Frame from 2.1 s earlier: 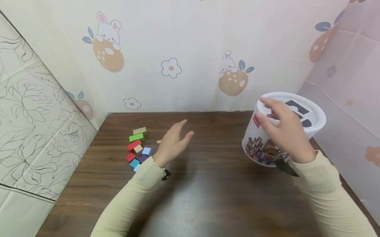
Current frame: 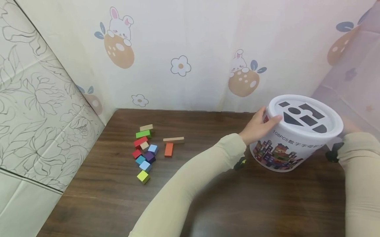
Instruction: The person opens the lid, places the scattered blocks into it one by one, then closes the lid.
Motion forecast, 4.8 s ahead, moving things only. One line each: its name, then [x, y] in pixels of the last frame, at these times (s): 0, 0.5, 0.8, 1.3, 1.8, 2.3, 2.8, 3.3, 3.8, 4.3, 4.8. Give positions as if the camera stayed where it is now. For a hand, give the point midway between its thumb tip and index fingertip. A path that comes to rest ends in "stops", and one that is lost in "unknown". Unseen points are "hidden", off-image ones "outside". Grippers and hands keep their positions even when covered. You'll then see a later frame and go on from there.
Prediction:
white toy block bucket: [289, 139] [290, 139] [290, 139] [290, 139] [290, 139] [290, 139] [291, 139] [290, 138] [278, 137] [256, 141] [234, 154]
white shape-sorter lid: [305, 116] [305, 116] [305, 116] [305, 116] [305, 116] [305, 116] [305, 116] [305, 116] [288, 115] [262, 120] [236, 135]
left hand: [284, 112] [285, 111] [285, 112] [286, 112] [286, 112] [285, 112] [286, 113] [284, 113] [267, 112] [240, 115] [217, 128]

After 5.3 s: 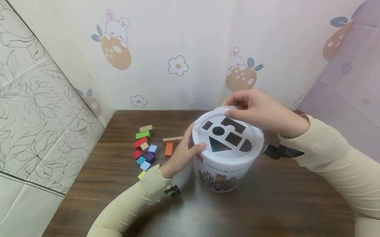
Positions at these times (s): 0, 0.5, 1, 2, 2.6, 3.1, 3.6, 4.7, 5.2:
right hand: [230, 112] [233, 108] [237, 100] [236, 128] [238, 125] [247, 108] [237, 129] [226, 160] [225, 160]

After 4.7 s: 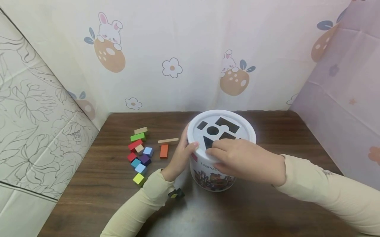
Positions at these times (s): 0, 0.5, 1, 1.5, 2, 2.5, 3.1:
white shape-sorter lid: [221, 135] [221, 135] [221, 135] [222, 135] [222, 130] [221, 123] [226, 118]
right hand: [219, 160] [219, 160] [219, 159] [220, 159] [217, 148] [224, 134] [246, 103]

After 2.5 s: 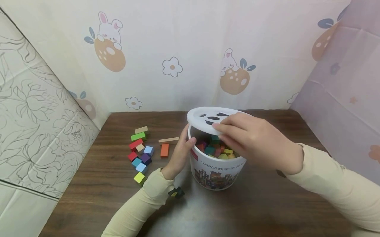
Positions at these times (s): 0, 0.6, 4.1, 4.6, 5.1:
white shape-sorter lid: [221, 122] [227, 117] hidden hidden [271, 141]
right hand: [224, 133] [246, 102] unknown

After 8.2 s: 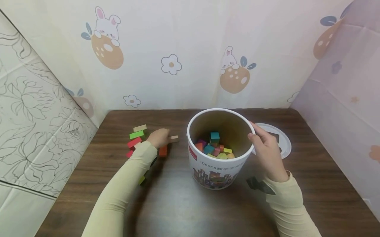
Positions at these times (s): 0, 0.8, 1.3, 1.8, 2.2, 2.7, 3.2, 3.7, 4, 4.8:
long plain wooden block: [169, 138] [168, 123] [175, 105] [213, 116] [230, 125] hidden hidden hidden hidden hidden
left hand: [177, 138] [174, 123] [183, 104] [218, 116] [233, 127] [233, 132] [216, 122] [186, 122] [178, 135] [172, 148]

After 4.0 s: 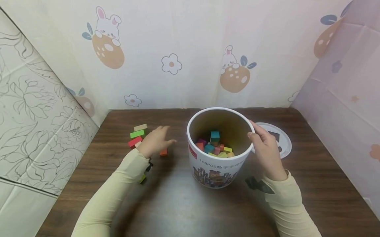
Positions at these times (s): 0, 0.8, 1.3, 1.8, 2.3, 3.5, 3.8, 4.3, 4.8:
orange rectangular block: [163, 151] [166, 147] [168, 145] [171, 134] [175, 117] [235, 130] [236, 134] [227, 150] [227, 150]
left hand: [178, 134] [172, 147] [173, 146] [178, 134] [183, 116] [242, 130] [242, 135] [240, 135] [218, 124]

